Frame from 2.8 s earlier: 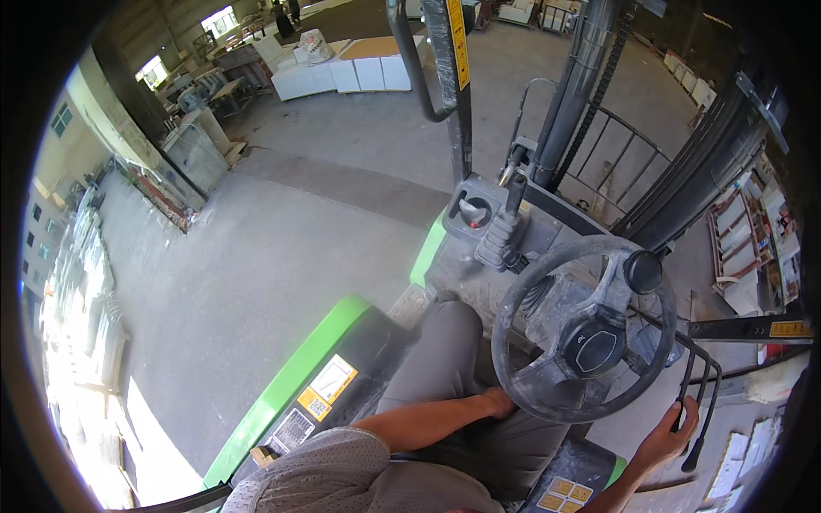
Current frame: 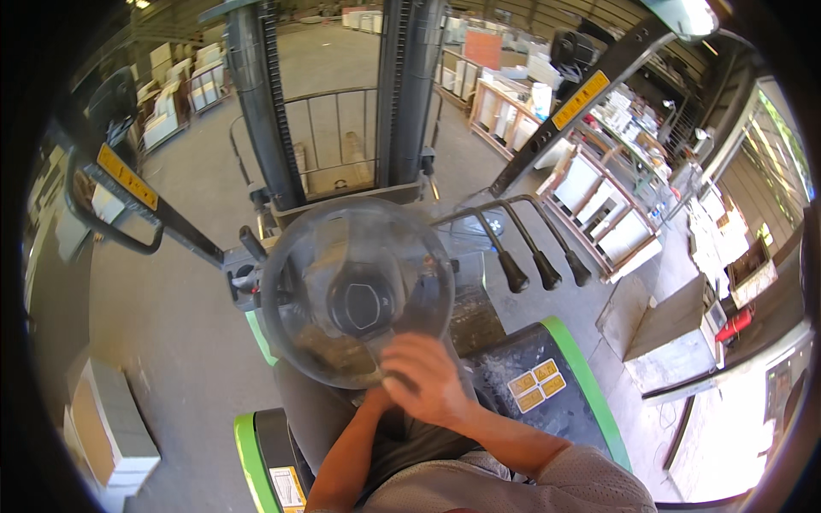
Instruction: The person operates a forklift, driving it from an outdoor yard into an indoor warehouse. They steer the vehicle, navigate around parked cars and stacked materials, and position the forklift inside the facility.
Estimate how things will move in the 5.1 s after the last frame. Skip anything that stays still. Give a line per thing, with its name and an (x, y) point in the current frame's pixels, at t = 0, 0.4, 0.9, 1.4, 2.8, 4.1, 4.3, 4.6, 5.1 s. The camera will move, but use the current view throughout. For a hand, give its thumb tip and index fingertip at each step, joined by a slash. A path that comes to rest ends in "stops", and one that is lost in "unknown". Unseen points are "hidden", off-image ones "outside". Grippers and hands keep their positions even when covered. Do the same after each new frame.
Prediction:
black steering wheel with spinner knob: (358, 295) (394, 280) (465, 246) (486, 230) (349, 256) (350, 126) (357, 133) (371, 127) (392, 105)
left hand: (379, 377)/(373, 364) (423, 364)/(425, 356) (450, 358)/(448, 360) (463, 350)/(460, 350) (382, 362)/(380, 355) (363, 221)/(358, 222) (371, 211)/(362, 218) (377, 200)/(372, 206) (396, 176)/(393, 183)
right hand: (391, 379)/(392, 364) (438, 340)/(439, 333) (521, 212)/(524, 208) (537, 183)/(543, 183) (380, 194)/(387, 193) (382, 92)/(386, 88) (383, 91)/(384, 86) (396, 81)/(398, 78) (389, 44)/(391, 44)

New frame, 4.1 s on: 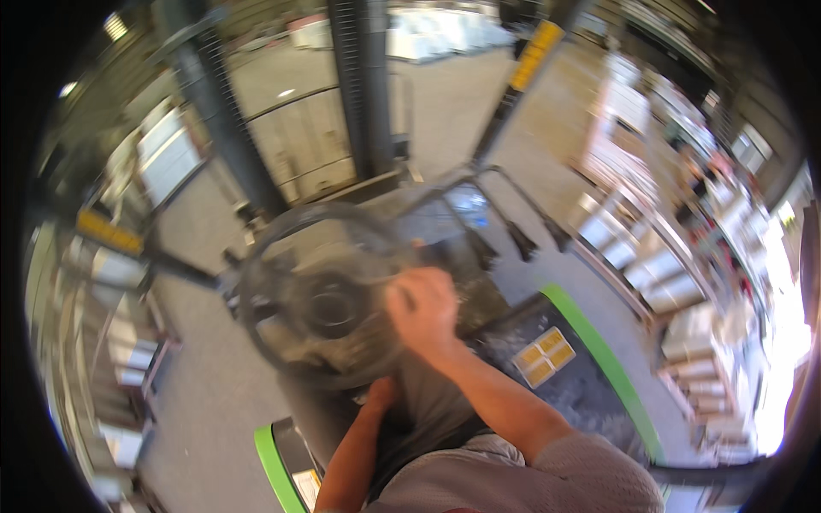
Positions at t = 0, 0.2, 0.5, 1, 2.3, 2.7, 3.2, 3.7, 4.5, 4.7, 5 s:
black steering wheel with spinner knob: (330, 296) (328, 309) (334, 272) (339, 206) (300, 131) (294, 121) (282, 118) (278, 106) (269, 103) (268, 103) (263, 99)
left hand: (398, 386)/(391, 387) (408, 381)/(398, 387) (408, 363)/(402, 368) (413, 316)/(411, 324) (377, 243)/(379, 247) (364, 232)/(366, 236) (348, 228)/(351, 232) (336, 207)/(338, 209) (313, 191)/(314, 197) (311, 189)/(311, 195) (308, 183)/(307, 189)
right hand: (394, 289)/(401, 284) (395, 287)/(398, 283) (397, 236)/(400, 230) (337, 135)/(340, 132) (257, 160)/(257, 156) (253, 149)/(253, 143) (245, 135)/(245, 131) (246, 108)/(248, 106) (260, 85)/(263, 83) stops

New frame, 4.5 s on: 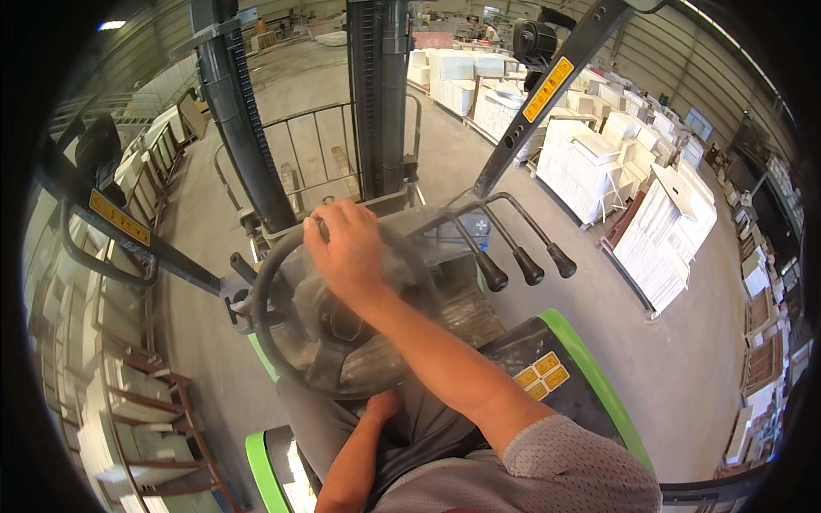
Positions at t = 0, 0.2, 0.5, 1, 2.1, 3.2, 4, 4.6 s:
black steering wheel with spinner knob: (344, 309) (334, 290) (317, 263) (322, 226) (312, 171) hidden hidden (235, 134)
left hand: (398, 393)/(396, 395) (391, 381)/(388, 385) (382, 365)/(379, 369) (382, 339)/(376, 344) (368, 286)/(365, 293) unknown
right hand: (308, 224)/(316, 216) (300, 210)/(307, 202) (299, 185)/(306, 179) (372, 201)/(376, 198) (356, 153)/(358, 149) unknown

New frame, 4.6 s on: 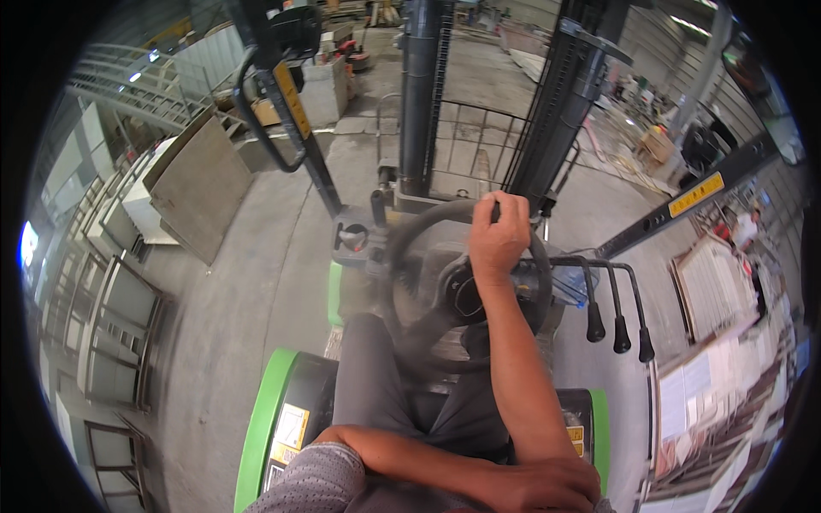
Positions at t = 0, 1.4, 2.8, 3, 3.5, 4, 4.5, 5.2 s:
black steering wheel with spinner knob: (467, 287) (493, 133) (484, 94) (485, 90) (482, 85) (478, 76) (476, 67) (471, 55)
left hand: outside (505, 191)/(497, 199) (486, 139)/(483, 143) (488, 132)/(486, 136) (483, 122)/(480, 126) (480, 111)/(478, 115) (481, 90)/(480, 93) (475, 90)/(472, 93)
right hand: (488, 198)/(493, 195) (455, 94)/(458, 92) (466, 82)/(468, 79) (468, 81)/(469, 77) (467, 74)/(468, 70) (465, 64)/(467, 61) (461, 53)/(462, 51) (457, 35)/(458, 33)

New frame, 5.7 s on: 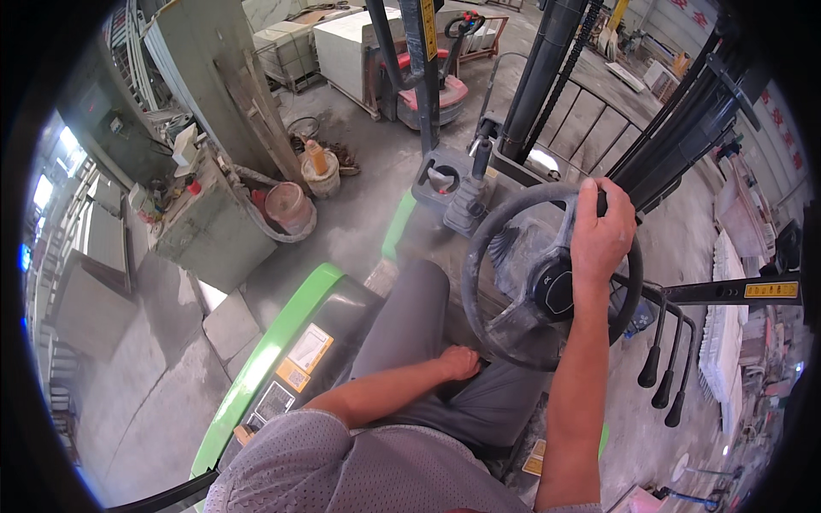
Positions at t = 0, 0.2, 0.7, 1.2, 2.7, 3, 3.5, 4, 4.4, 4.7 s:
black steering wheel with spinner knob: (553, 278) (570, 236) (604, 175) (615, 137) (613, 92) (616, 105) (613, 88) stops
black hydraulic lift lever: (649, 368) (649, 368) (649, 368) (649, 368) (649, 368) (649, 368) (685, 164) (687, 153) (685, 123) (683, 120)
left hand: (479, 367)/(468, 364) (495, 340)/(484, 337) (539, 296)/(528, 298) (564, 252)/(557, 257) (574, 204)/(566, 206) (578, 206)/(568, 211) (580, 210)/(573, 215) (579, 212)/(571, 215) (578, 206)/(570, 208) (577, 204)/(569, 206)
right hand: (588, 181)/(597, 182) (612, 154)/(617, 155) (661, 148)/(663, 153) (673, 147)/(675, 154) (658, 110)/(661, 115) (669, 128)/(672, 131) (688, 176)/(691, 181) (696, 176)/(697, 180) (699, 159)/(702, 165) (697, 156)/(699, 162)

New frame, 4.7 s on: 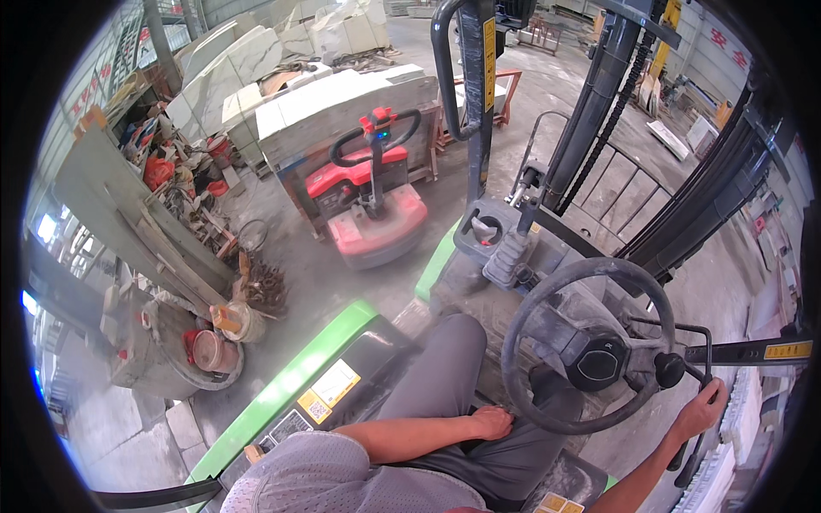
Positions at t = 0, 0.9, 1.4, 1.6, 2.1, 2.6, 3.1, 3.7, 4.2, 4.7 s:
black hydraulic lift lever: (709, 389) (670, 410) (684, 391) stops
black hydraulic tilt lever: (677, 457) (677, 457) (662, 418) (686, 385) (667, 354) (651, 375) hidden hidden hidden hidden
left hand: (509, 429)/(502, 424) (502, 404)/(498, 399) (473, 257)/(477, 265) (474, 206)/(487, 209) (485, 211)/(488, 205) (472, 218)/(474, 216) (601, 454)/(596, 447) unknown
right hand: (717, 381)/(719, 380) (658, 419)/(666, 414) (691, 406)/(692, 406) (716, 378)/(712, 380) (712, 361)/(711, 366) (696, 381)/(696, 387) outside unknown

